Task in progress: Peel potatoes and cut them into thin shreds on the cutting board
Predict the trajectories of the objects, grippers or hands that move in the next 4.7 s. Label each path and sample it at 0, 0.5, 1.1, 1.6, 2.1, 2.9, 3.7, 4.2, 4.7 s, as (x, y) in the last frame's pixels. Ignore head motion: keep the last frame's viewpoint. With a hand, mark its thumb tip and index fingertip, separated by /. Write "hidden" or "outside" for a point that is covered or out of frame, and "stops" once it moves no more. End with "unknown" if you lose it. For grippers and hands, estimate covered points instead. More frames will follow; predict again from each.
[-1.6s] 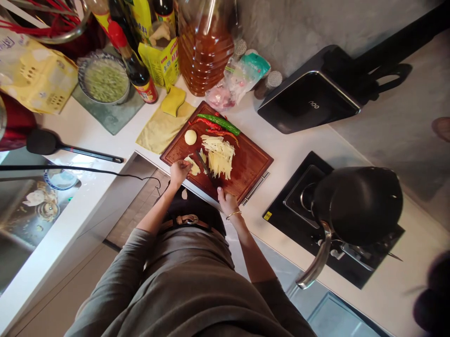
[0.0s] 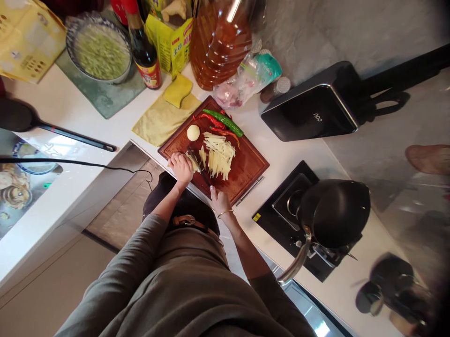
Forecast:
black kitchen cleaver: (202, 171) (201, 171) (201, 165) (201, 171) (207, 163) (198, 171) (197, 167) stops
right hand: (211, 185)/(209, 195) (210, 188)/(209, 197) (209, 183)/(204, 191) (207, 186)/(206, 196) (216, 180)/(210, 192) (205, 187)/(202, 195) (205, 183)/(201, 195) (202, 183)/(200, 192) (203, 184)/(199, 190)

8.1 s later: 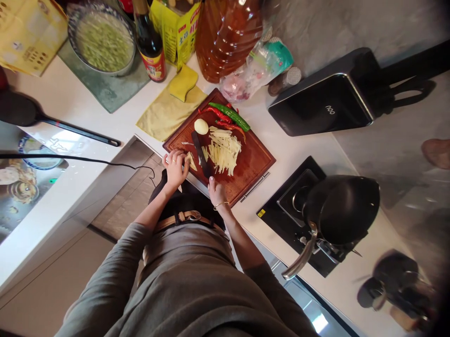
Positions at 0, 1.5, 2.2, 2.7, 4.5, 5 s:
black kitchen cleaver: hidden (202, 163) (202, 164) (205, 155) (224, 156) (221, 155)
stack of potato slices: (191, 162) (194, 158) (196, 159) (195, 159) (206, 152) hidden
left hand: (188, 161)/(187, 157) (191, 169)/(196, 164) (193, 171)/(198, 165) (191, 171)/(197, 165) (208, 152)/(206, 153) (206, 155)/(205, 144)

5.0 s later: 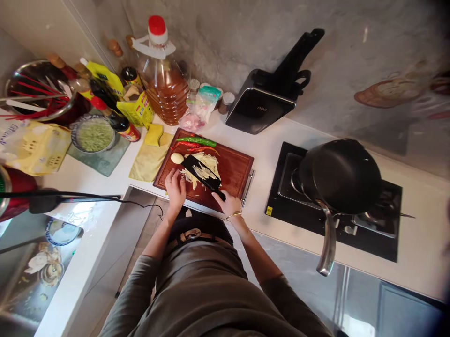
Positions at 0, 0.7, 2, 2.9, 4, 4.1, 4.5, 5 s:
black kitchen cleaver: (202, 175) (203, 189) (198, 192) (181, 181) (200, 176) (195, 175) (193, 176) (218, 169)
peeled potato chunk: (177, 158) (177, 158) hidden (152, 187) (184, 181) (183, 181) (185, 182) (191, 180)
left hand: (186, 180)/(183, 172) (209, 170)/(201, 172) unknown
right hand: (214, 193)/(220, 193) (212, 199)/(218, 197) (215, 200)/(218, 213) (193, 189)/(196, 202) (212, 190)/(214, 200) (206, 191)/(207, 201) (203, 190)/(204, 200) (228, 183)/(220, 196)

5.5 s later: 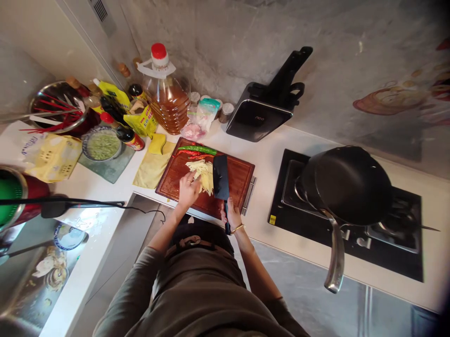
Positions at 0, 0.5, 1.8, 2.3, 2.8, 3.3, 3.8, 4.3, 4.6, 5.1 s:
black kitchen cleaver: (221, 180) (206, 184) (195, 188) (199, 191) (199, 193) (197, 190) (199, 192) stops
peeled potato chunk: (196, 185) (193, 189) (189, 192) stops
left hand: (198, 184)/(200, 178) (195, 193)/(189, 185) (185, 189)/(183, 192) stops
right hand: (229, 196)/(222, 208) (217, 203)/(215, 214) (207, 202)/(210, 210) (212, 204)/(215, 214) (210, 207)/(214, 215) (207, 202)/(209, 212) (210, 205)/(213, 215) (208, 204)/(211, 212) (208, 203)/(209, 211) (210, 205)/(212, 215)

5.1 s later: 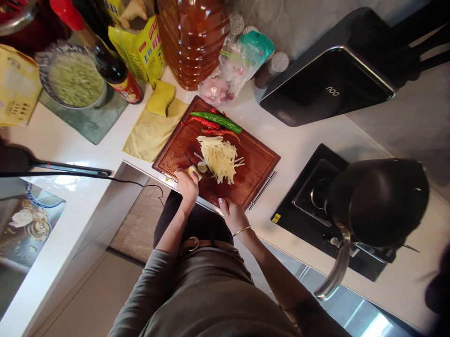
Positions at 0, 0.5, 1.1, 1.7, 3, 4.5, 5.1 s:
right hand: (220, 198)/(218, 207) (220, 201)/(218, 206) (219, 195)/(216, 204) (219, 199)/(216, 205) (220, 200)/(218, 210) (218, 199)/(215, 207) (211, 193)/(210, 200)

